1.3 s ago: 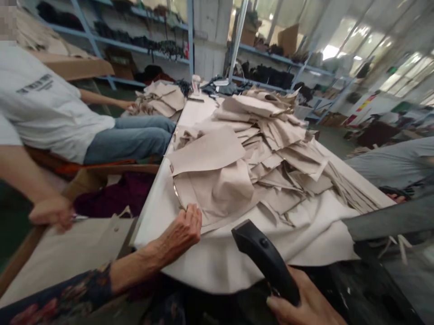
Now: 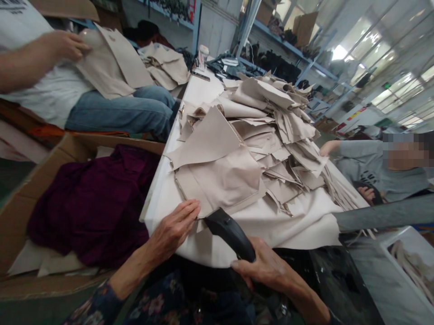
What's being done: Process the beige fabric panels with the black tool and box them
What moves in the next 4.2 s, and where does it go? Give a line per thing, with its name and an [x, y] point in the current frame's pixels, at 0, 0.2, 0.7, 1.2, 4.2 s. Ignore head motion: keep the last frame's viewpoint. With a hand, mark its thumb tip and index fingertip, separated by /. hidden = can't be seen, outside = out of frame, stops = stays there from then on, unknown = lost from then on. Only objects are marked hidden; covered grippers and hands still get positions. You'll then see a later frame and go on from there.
black handheld thread trimmer: [231, 232] [234, 209] [226, 205] [206, 184] [272, 244]
beige fabric panel with gold clasps: [216, 167] [216, 166] [217, 168] [221, 160] [257, 164]
left hand: [193, 219]/[204, 209] [192, 218]/[201, 211] [177, 166]/[181, 171] [181, 173]/[181, 174] [243, 160]/[243, 153]
right hand: [237, 265]/[239, 262] [234, 236]/[241, 241] [229, 233]/[233, 234] [205, 207]/[212, 211] [288, 311]/[274, 273]

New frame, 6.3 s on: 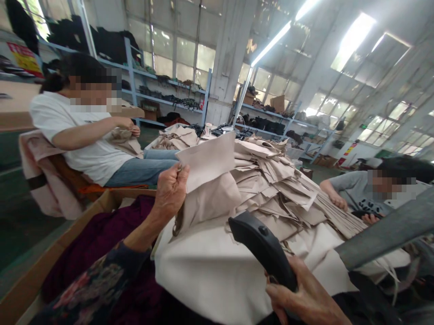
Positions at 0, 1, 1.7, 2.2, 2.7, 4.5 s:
black handheld thread trimmer: [262, 245] [234, 254] [242, 215] [259, 236] hidden [231, 246]
beige fabric panel with gold clasps: [217, 204] [197, 214] [196, 214] [205, 226] [206, 224] [209, 222]
right hand: [266, 285]/[269, 282] [239, 281]/[244, 283] [238, 229]/[244, 233] [257, 252]/[267, 263] unknown

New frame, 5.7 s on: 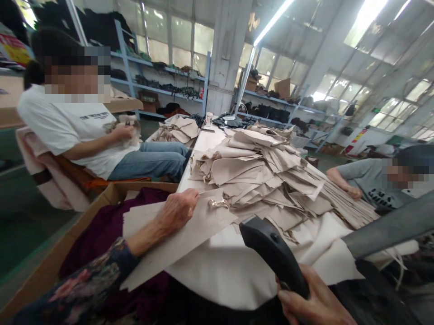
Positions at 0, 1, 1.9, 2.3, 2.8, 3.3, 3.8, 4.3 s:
black handheld thread trimmer: hidden [258, 250] [235, 244] [236, 241] [228, 256] [234, 266] [252, 270] [259, 255]
beige fabric panel with gold clasps: [180, 235] [181, 235] [180, 234] [178, 230] [177, 234] [178, 238] [183, 240] [152, 245]
left hand: [197, 196]/[196, 201] [228, 228]/[219, 225] [226, 215]/[216, 221] [225, 212]/[213, 218] [224, 206]/[216, 218] [217, 221]/[216, 225] [211, 234]/[205, 230] [186, 212]/[187, 216]

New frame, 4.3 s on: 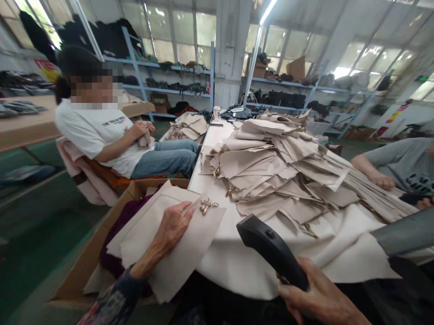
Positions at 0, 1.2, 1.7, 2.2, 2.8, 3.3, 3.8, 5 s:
black handheld thread trimmer: [271, 249] hidden [284, 231] [255, 211] [248, 212] [239, 213] [238, 232] [255, 235]
beige fabric panel with gold clasps: [166, 237] [115, 200] [191, 223] [198, 222] [200, 242] [204, 259] [198, 258] hidden
left hand: [196, 206]/[197, 210] [131, 262]/[144, 240] [204, 208]/[204, 210] [215, 185]/[212, 194] [210, 205]/[211, 211] [212, 217]/[217, 217] [204, 217]/[206, 215] unknown

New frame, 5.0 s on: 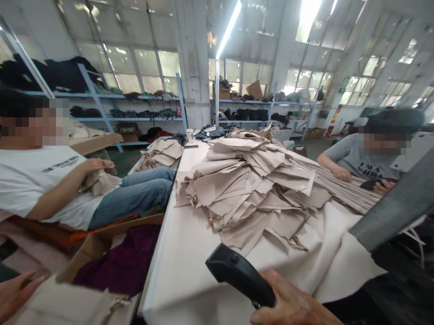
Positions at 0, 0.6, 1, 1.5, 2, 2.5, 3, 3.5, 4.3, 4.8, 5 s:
black handheld thread trimmer: [241, 274] [243, 268] [244, 263] [246, 257] [211, 244] [211, 229] [205, 218] [196, 232] [184, 265] [245, 243] [273, 255]
beige fabric panel with gold clasps: [220, 188] [220, 186] [184, 248] [171, 265] [165, 262] [165, 261] [166, 261] [170, 271] outside [115, 275] [150, 209]

